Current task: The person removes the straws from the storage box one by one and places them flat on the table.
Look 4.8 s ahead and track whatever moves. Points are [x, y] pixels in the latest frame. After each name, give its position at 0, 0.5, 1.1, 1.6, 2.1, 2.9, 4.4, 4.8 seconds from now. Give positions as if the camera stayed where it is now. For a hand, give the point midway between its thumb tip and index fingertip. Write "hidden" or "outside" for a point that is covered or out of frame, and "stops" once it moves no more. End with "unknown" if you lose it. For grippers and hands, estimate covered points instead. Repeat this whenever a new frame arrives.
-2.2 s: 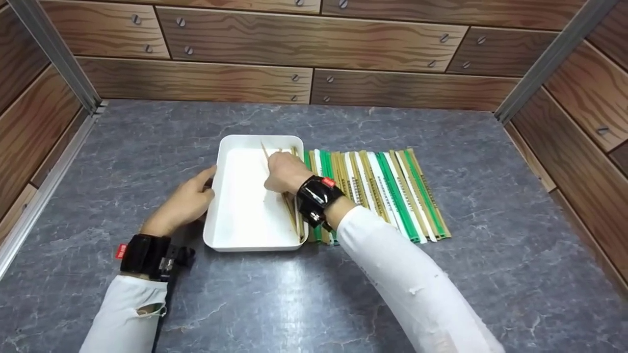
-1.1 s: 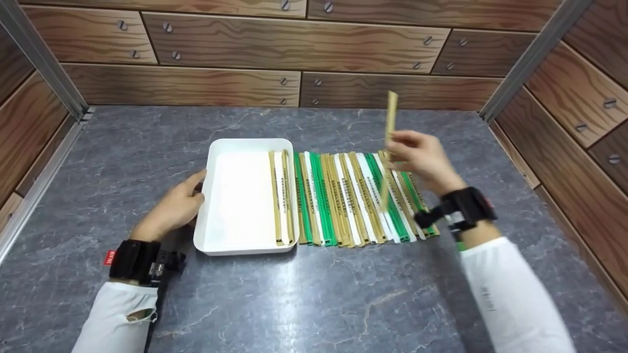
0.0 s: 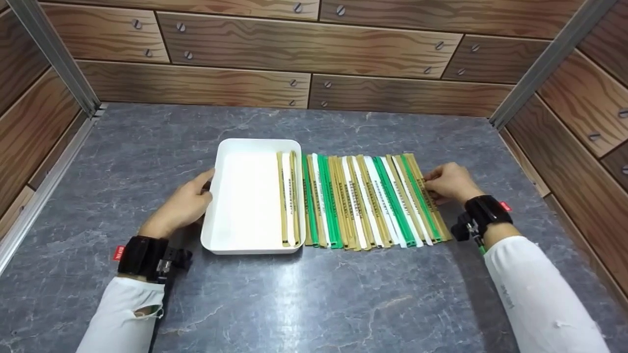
gold paper-wrapped straw: [283, 196] [283, 196] [283, 196] [279, 200] [274, 193] [351, 133] [436, 195] [435, 196]
right hand: [428, 188] [418, 170] [294, 174] [284, 190] [281, 192] [356, 138] [438, 197] [437, 196]

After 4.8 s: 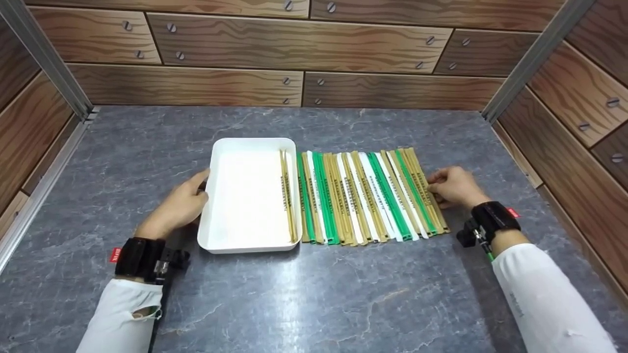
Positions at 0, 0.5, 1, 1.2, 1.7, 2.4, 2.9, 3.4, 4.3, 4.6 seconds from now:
gold paper-wrapped straw: [289, 195] [289, 195] [289, 195] [288, 197] [287, 196] [285, 186] [340, 162] [430, 181] [433, 189] [433, 189]
right hand: [432, 190] [364, 157] [282, 179] [284, 183] [285, 183] [291, 173] [343, 154] [430, 172] [437, 184] [437, 183]

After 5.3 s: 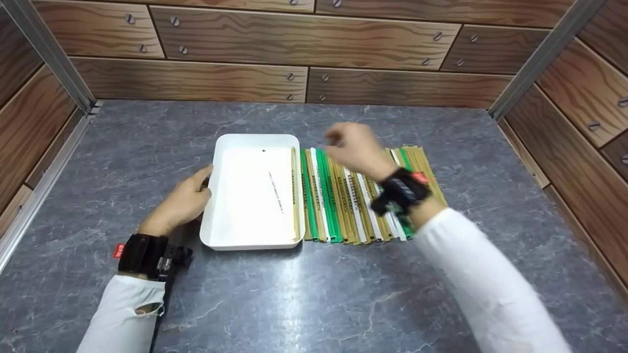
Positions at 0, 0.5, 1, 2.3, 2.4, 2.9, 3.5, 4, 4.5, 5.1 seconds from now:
white paper-wrapped straw: [276, 192] [276, 192] [275, 194] [334, 149] [356, 150] [435, 176] [446, 189] stops
right hand: [335, 151] [279, 180] [282, 189] [340, 151] [361, 151] [434, 174] [446, 187] [445, 189] [422, 165] [303, 160]

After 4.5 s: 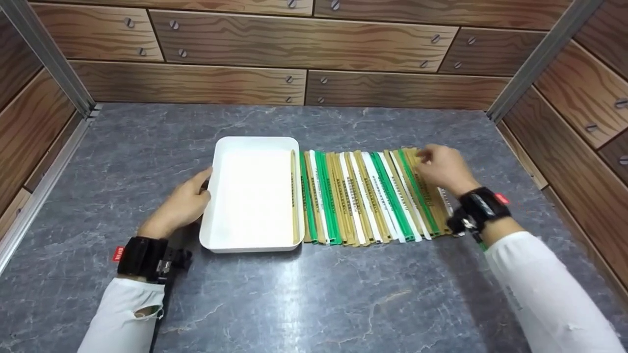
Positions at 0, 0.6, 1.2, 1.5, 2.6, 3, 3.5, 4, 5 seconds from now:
gold paper-wrapped straw: [295, 195] [295, 195] [295, 195] [290, 201] [277, 196] [278, 159] [412, 145] [450, 184] hidden
right hand: [421, 166] [302, 162] [288, 181] [288, 185] [286, 194] [288, 159] [413, 144] [451, 180] unknown

